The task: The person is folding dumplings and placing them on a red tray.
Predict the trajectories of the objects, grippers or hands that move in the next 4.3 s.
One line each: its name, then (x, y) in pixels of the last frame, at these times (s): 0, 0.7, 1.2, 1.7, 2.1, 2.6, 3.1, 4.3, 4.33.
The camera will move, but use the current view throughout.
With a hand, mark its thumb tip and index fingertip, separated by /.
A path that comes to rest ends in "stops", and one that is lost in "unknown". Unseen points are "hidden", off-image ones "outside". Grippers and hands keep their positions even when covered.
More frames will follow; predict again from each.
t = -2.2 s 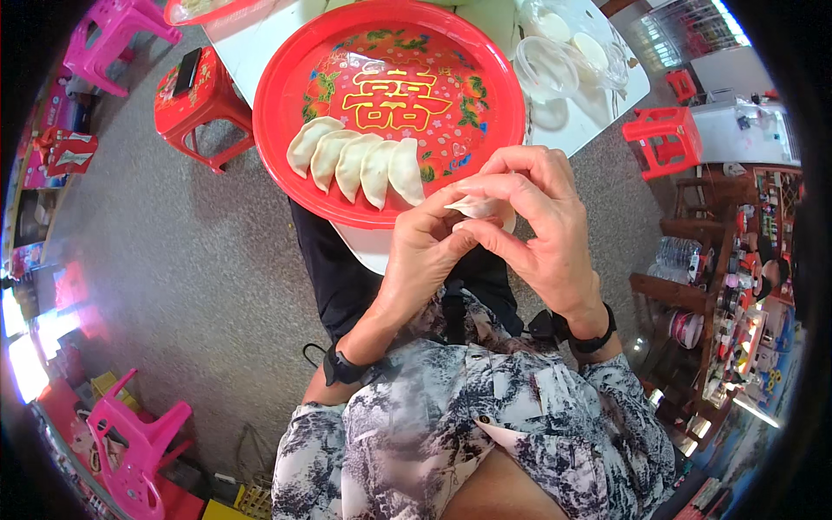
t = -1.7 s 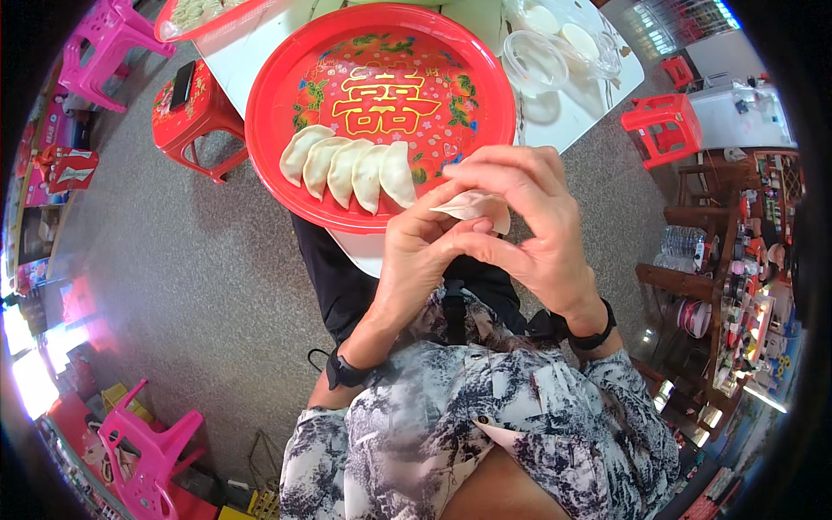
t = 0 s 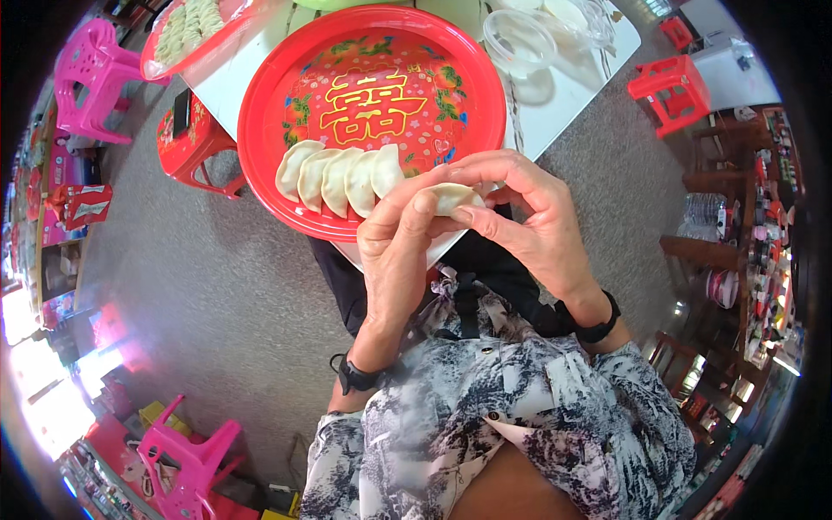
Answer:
left hand: (425, 199)/(440, 165) (439, 208)/(435, 167) (395, 199)/(410, 176) (434, 207)/(439, 182) (439, 211)/(441, 186) (450, 223)/(443, 193) (442, 219)/(438, 199) (449, 207)/(449, 195) (449, 207)/(449, 195)
right hand: (467, 207)/(461, 177) (468, 194)/(464, 180) (462, 218)/(461, 178) (473, 214)/(477, 186) (480, 212)/(483, 193) (477, 214)/(483, 185) (478, 217)/(481, 192) (488, 205)/(482, 180) (489, 205)/(481, 181)

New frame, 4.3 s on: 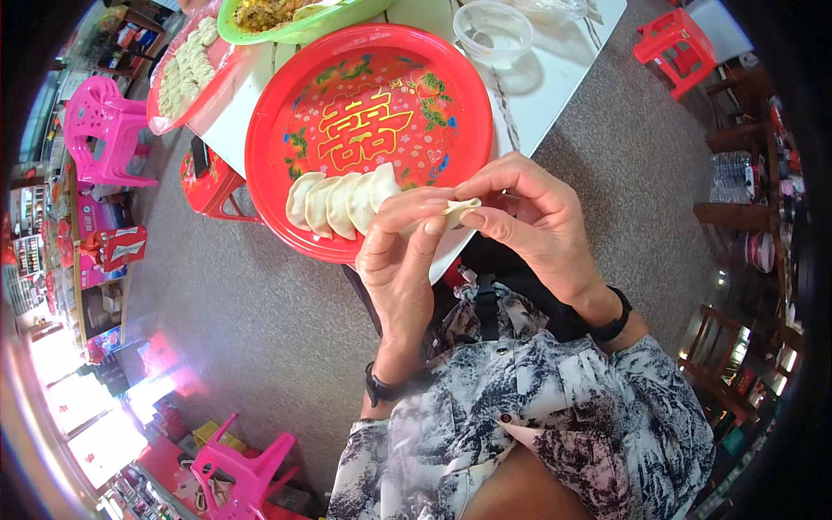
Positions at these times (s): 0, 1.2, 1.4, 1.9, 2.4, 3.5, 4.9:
folded dumpling: (450, 212) (465, 212) (446, 206) (432, 196) (402, 224) (394, 216) (428, 208)
left hand: (436, 221)/(435, 210) (439, 211)/(443, 194) (417, 205)/(426, 187) (400, 192)/(408, 178) (378, 223)/(386, 208) (406, 215)/(385, 182) (453, 224)/(381, 154)
right hand: (474, 214)/(464, 190) (470, 234)/(458, 167) (473, 224)/(471, 139) (445, 215)/(433, 137) (444, 139)/(451, 134) (423, 196)/(400, 180) (443, 189)/(413, 182)

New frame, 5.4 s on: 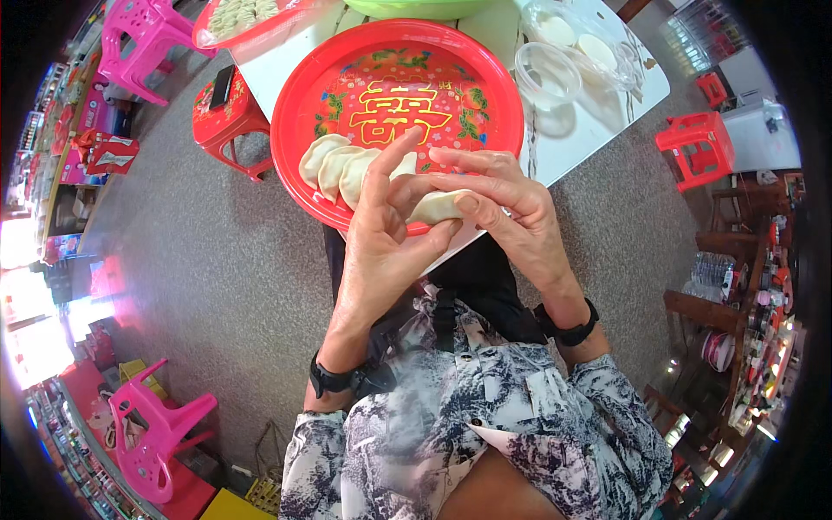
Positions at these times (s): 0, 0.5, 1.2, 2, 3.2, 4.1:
folded dumpling: (441, 205) (445, 206) (453, 206) (456, 213) (436, 175) (431, 162)
left hand: (458, 228)/(413, 129) (458, 227)/(410, 129) (460, 231)/(411, 132) (461, 232)/(407, 130) (435, 183)/(414, 141) (399, 176)/(407, 152)
right hand: (459, 206)/(440, 179) (454, 224)/(439, 177) (450, 222)/(441, 179) (451, 221)/(441, 194) (472, 172)/(466, 163) (465, 165)/(439, 136)

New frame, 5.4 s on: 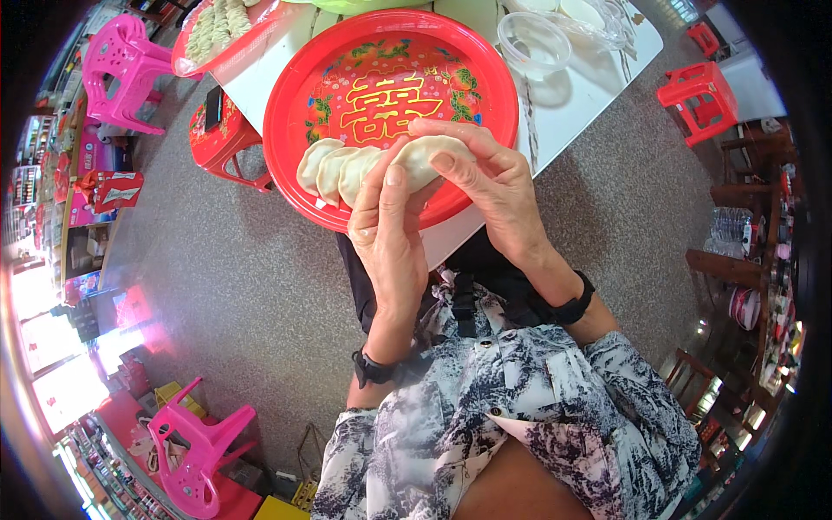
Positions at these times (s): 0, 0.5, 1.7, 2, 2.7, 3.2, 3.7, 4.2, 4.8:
folded dumpling: (426, 157) (426, 169) (424, 169) (421, 165) (424, 161) (435, 176) (433, 172) (431, 175) (428, 167)
left hand: (392, 170)/(396, 143) (403, 168)/(402, 151) (437, 165)/(422, 156) (407, 160)/(404, 151) (410, 176)/(423, 149) (419, 185)/(431, 166) (410, 182)/(424, 165) (410, 200)/(420, 177) (465, 214)/(475, 189)
right hand: (438, 155)/(422, 138) (433, 158)/(428, 140) (416, 147)/(414, 146) (411, 148)/(405, 138) (451, 171)/(448, 161) (454, 173)/(453, 168) (449, 179)/(457, 170) (466, 160)/(473, 155) (581, 13)/(587, 14)

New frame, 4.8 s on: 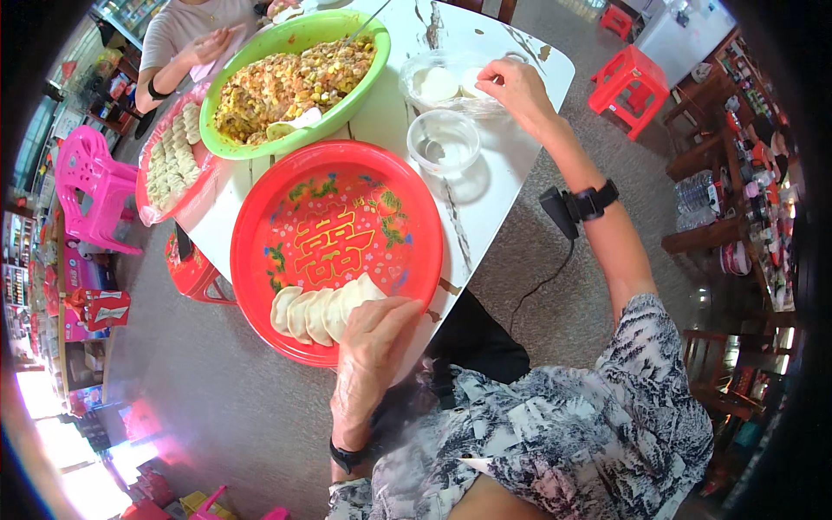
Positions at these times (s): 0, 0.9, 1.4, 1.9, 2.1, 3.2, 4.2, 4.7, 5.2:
round white dumpling wrapper: (478, 83) (479, 81) (478, 82) (510, 71) (526, 74) (362, 261) (313, 213) (319, 220) (326, 222)
white plastic spoon: (296, 122) (296, 122) (296, 122) (296, 122) (296, 122) (296, 122) (253, 105) (269, 130) (238, 117)
left hand: (413, 324)/(414, 304) (431, 326)/(431, 312) (436, 328)/(439, 309) (441, 322)/(442, 308) (434, 312)/(435, 294) (343, 252)/(363, 223) (297, 223)/(312, 194) (299, 232)/(317, 204) (303, 236)/(318, 206)
right hand: (480, 84)/(486, 81) (480, 90)/(485, 86) (485, 82)/(490, 82) (529, 67)/(522, 67) (556, 69)/(545, 67) (398, 243)/(386, 235) (279, 94)/(286, 91) (297, 112)/(298, 110) (270, 117)/(271, 114)

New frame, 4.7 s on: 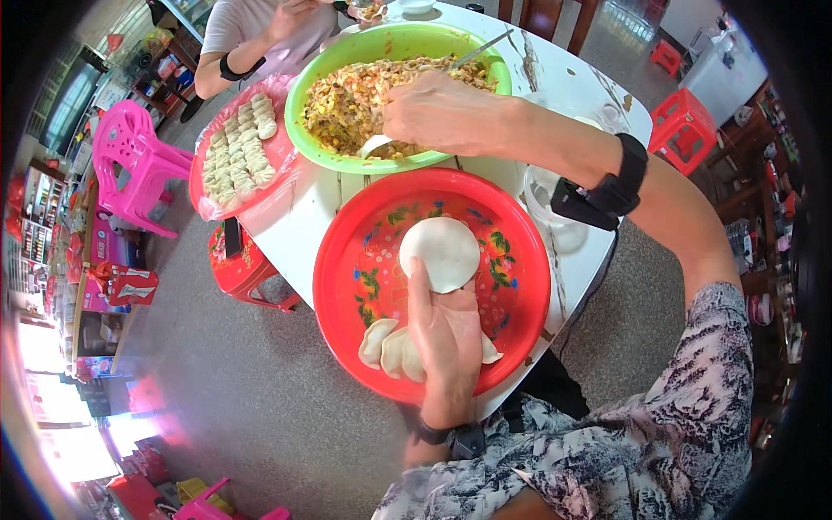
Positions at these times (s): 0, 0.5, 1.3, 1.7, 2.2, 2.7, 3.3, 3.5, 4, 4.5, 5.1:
round white dumpling wrapper: (439, 253) (446, 258) (440, 263) (447, 262) (454, 262) (456, 262) (456, 262) (456, 262) (457, 263) (456, 260) hidden
white plastic spoon: (380, 142) (344, 120) (405, 133) (391, 149) (348, 124) (366, 131) (359, 118) (357, 142) (378, 149) (368, 138) (411, 157)
right hand: (412, 128)/(414, 126) (382, 128)/(383, 124) (451, 147)/(449, 142) (432, 151)/(430, 151) (399, 125)/(390, 122) (406, 129)/(413, 129) (382, 122)/(394, 120) (378, 132)/(392, 130) (410, 150)/(426, 152) (389, 137)/(390, 147) (478, 147)/(468, 161)

